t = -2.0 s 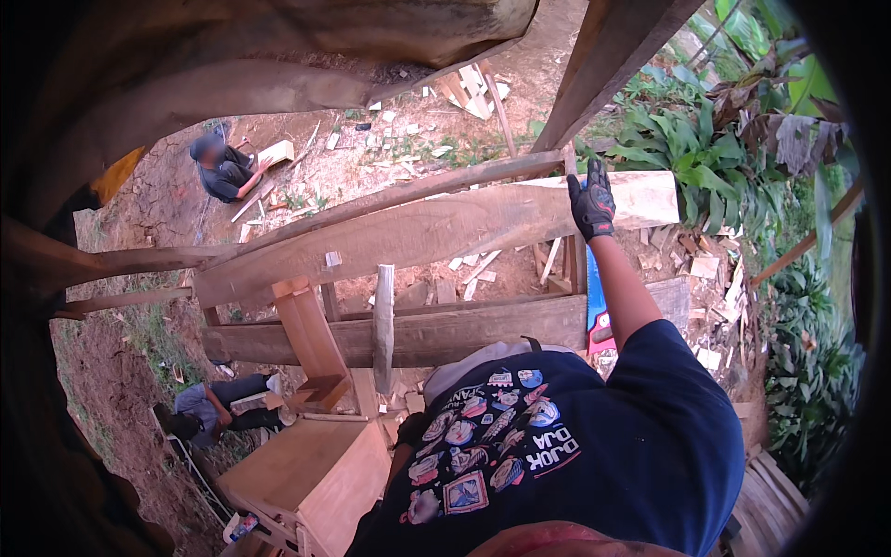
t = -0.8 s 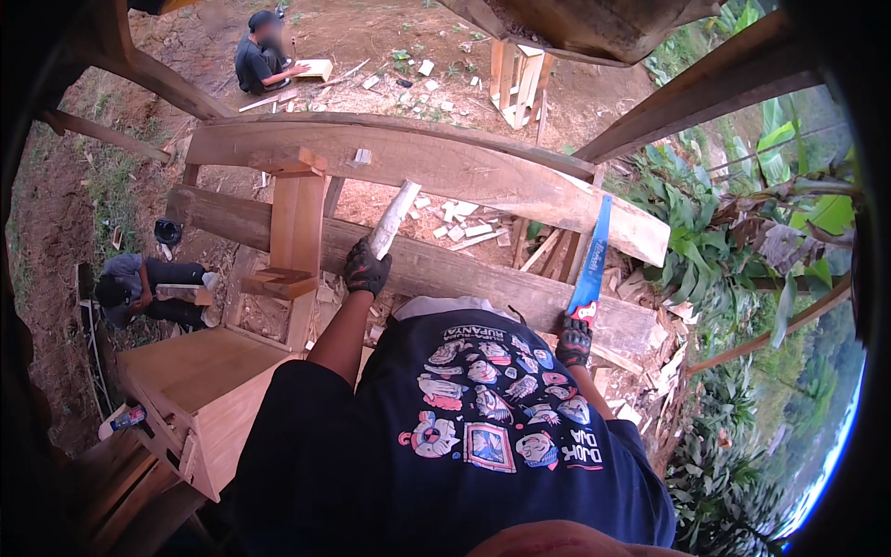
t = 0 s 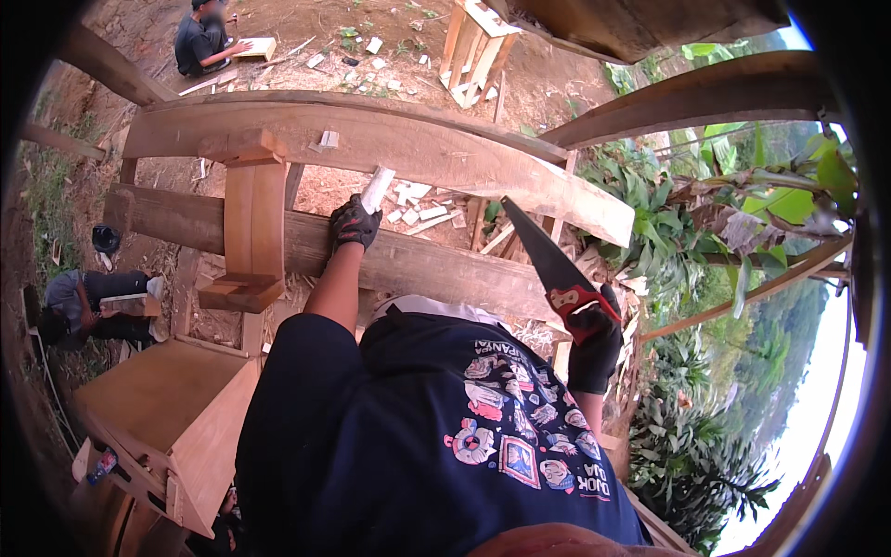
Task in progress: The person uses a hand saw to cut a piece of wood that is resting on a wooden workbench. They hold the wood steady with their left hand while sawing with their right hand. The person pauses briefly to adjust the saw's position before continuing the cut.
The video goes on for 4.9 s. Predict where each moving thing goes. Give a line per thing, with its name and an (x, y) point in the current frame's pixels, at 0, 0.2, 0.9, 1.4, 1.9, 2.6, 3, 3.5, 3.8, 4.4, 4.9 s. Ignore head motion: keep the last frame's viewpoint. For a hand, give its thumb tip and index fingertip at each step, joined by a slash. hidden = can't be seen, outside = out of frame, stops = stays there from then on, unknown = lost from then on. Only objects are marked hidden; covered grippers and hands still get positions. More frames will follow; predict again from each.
hand saw with red handle: (557, 272) (524, 268) (427, 224) (437, 209) (407, 193) (405, 191) (374, 172) (367, 172) (367, 171) (368, 172) (303, 162)
pale rough wooden stick: (366, 206) (366, 205) (353, 235) (353, 235) (353, 235) (373, 206) (375, 205) stops
left hand: (379, 212)/(359, 202) (380, 211)/(359, 201) (449, 216)/(456, 219) (455, 209)/(454, 223) (453, 199)/(455, 212) (390, 206)/(364, 196) (389, 204)/(369, 205) stops
right hand: (582, 313)/(581, 308) (565, 307)/(568, 302) (509, 285)/(521, 246) (474, 299)/(488, 253) (467, 291)/(468, 231) (490, 257)/(488, 229) (471, 230)/(461, 206) (460, 221)/(440, 195) (468, 203)/(443, 181) (472, 200)/(448, 180) (411, 195)/(391, 176)

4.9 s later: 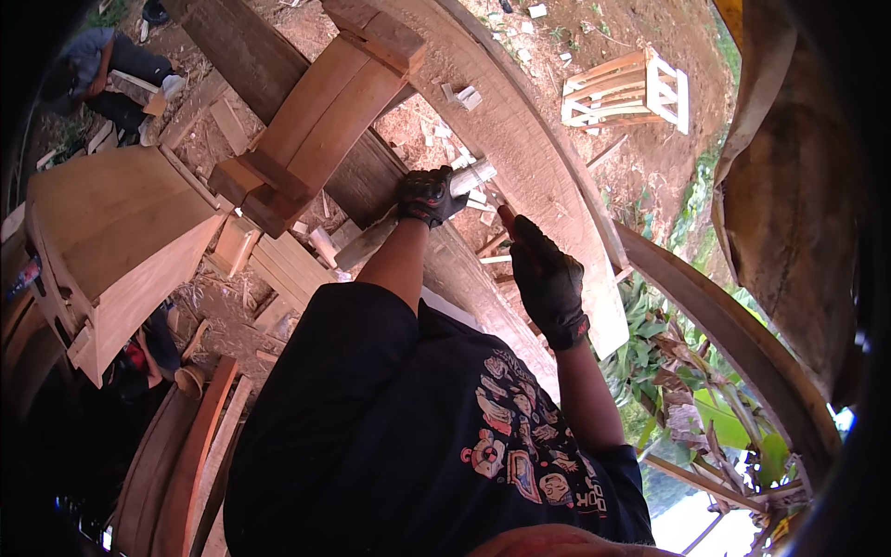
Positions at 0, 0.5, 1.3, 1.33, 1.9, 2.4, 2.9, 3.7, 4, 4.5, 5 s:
hand saw with red handle: (501, 209) (527, 238) (485, 192) (484, 193) (489, 246) (527, 361) (394, 371) (524, 452) (496, 483) (574, 420) (516, 330)
pale rough wooden stick: (455, 185) (457, 186) (457, 187) (457, 186) (451, 180) (411, 224) (411, 224) (411, 224) (411, 224) (464, 193) (452, 180)
left hand: (465, 196)/(444, 177) (466, 197)/(444, 175) (464, 202)/(446, 179) (463, 202)/(445, 180) (453, 195)/(433, 174) (444, 205)/(432, 162) (364, 353)/(369, 331) (554, 380)/(577, 383) (532, 421)/(551, 423) (456, 225)/(459, 181) (451, 199)/(434, 169)
right hand: (519, 251)/(516, 218) (565, 305)/(564, 275) (501, 238)/(500, 206) (501, 240)/(500, 209) (495, 314)/(505, 269) (501, 423)/(524, 404) (428, 409)/(414, 391) (493, 477)/(506, 472) (469, 495)/(481, 499) (556, 451)/(583, 442) (504, 400)/(530, 373)

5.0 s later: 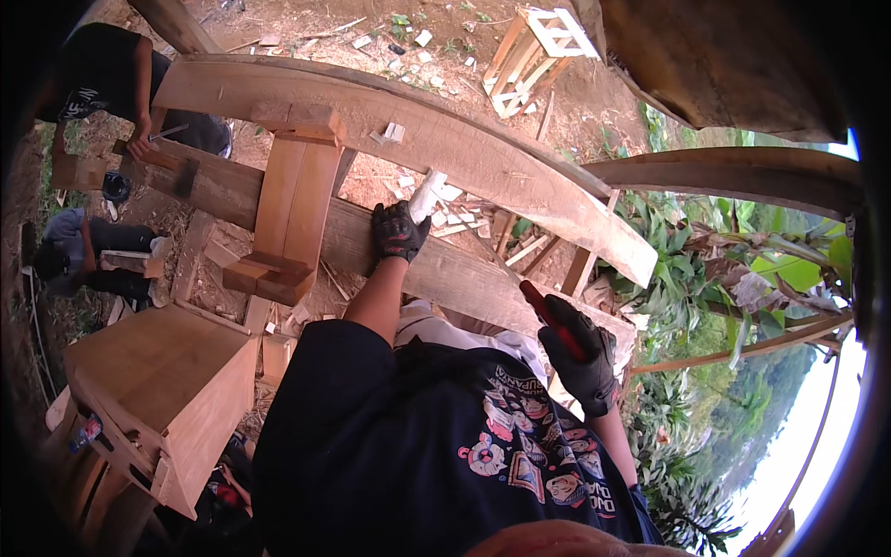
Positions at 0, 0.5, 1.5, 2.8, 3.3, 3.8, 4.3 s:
hand saw with red handle: (515, 276) (496, 229) (451, 197) (426, 193) (479, 218) (430, 190) (409, 173)
right hand: (542, 342)/(549, 305) (533, 280)/(520, 240) (489, 228)/(466, 197) (449, 227)/(433, 194) (526, 265)/(505, 224) (460, 223)/(442, 195) (433, 189)/(420, 167)

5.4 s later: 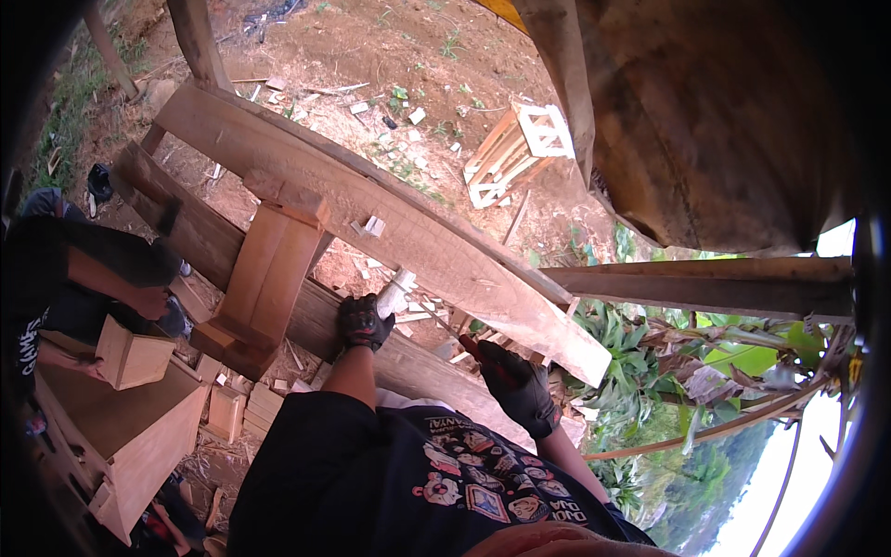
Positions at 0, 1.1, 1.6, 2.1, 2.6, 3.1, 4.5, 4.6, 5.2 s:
hand saw with red handle: (454, 333) (385, 276) (448, 335) (446, 325) (431, 306) (381, 277) (445, 338) (444, 337) (420, 313)
right hand: (485, 371)/(477, 340) (396, 305)/(394, 277) (474, 381)/(466, 341) (476, 364)/(475, 337) (458, 341)/(450, 314) (389, 303)/(380, 280) (472, 380)/(461, 345) (473, 380)/(461, 345) (444, 354)/(432, 319)

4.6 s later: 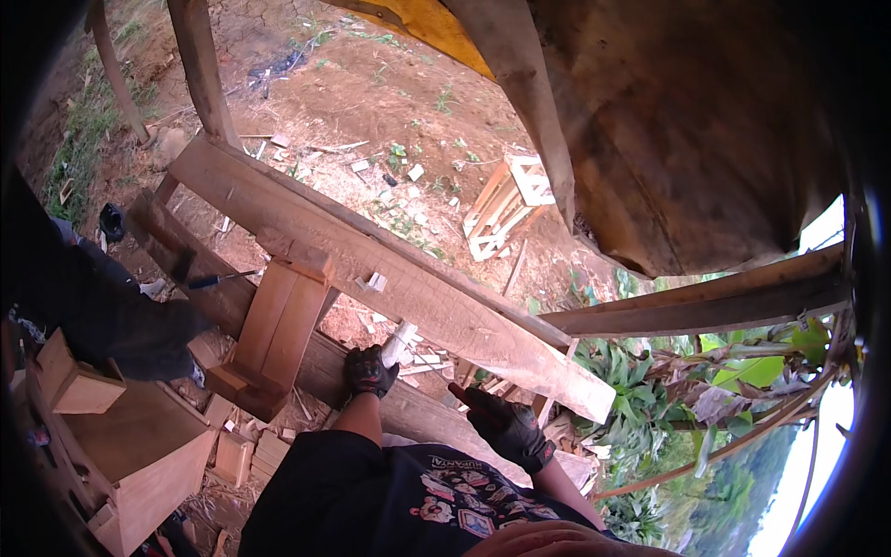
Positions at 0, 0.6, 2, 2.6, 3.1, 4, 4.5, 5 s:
hand saw with red handle: (444, 380) (421, 360) (418, 350) (438, 378) (386, 326) (432, 373) (452, 381) (383, 341)
right hand: (472, 418)/(460, 386) (445, 397)/(432, 365) (436, 371)/(421, 351) (468, 414)/(449, 383) (401, 341)/(395, 329) (454, 406)/(442, 376) (474, 419)/(467, 385) (402, 370)/(390, 343)

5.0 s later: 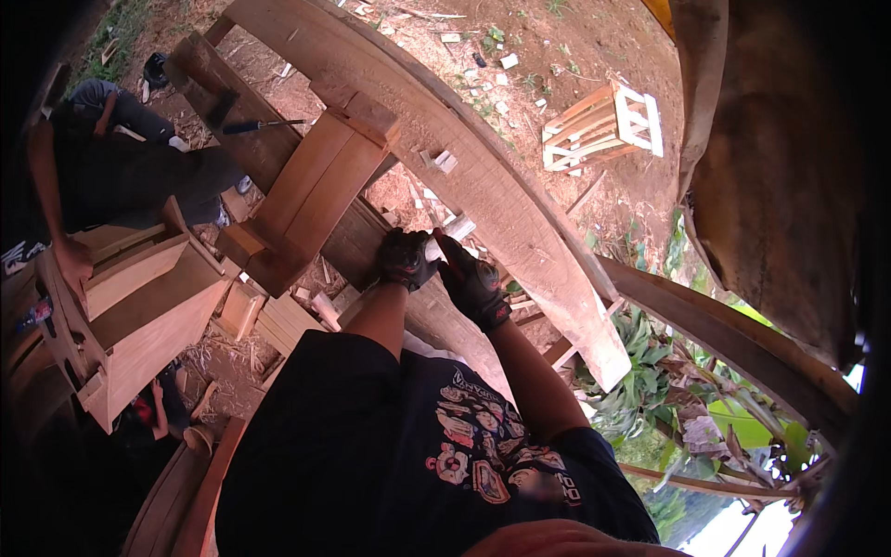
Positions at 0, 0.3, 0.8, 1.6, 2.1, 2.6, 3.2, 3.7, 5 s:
hand saw with red handle: (434, 230) (450, 233) (501, 288) (425, 214) (474, 254) (497, 277) (440, 213) (505, 289) (425, 203)
pale rough wooden stick: (433, 249) (437, 245) (438, 244) (455, 231) (437, 244) (437, 244) (435, 249) (438, 244) (429, 254)
right hand: (445, 268)/(441, 235) (465, 277)/(463, 241) (525, 346)/(520, 305) (433, 250)/(433, 216) (490, 302)/(486, 265) (519, 330)/(514, 291) (443, 241)/(442, 212) (531, 349)/(534, 309) (429, 232)/(428, 204)

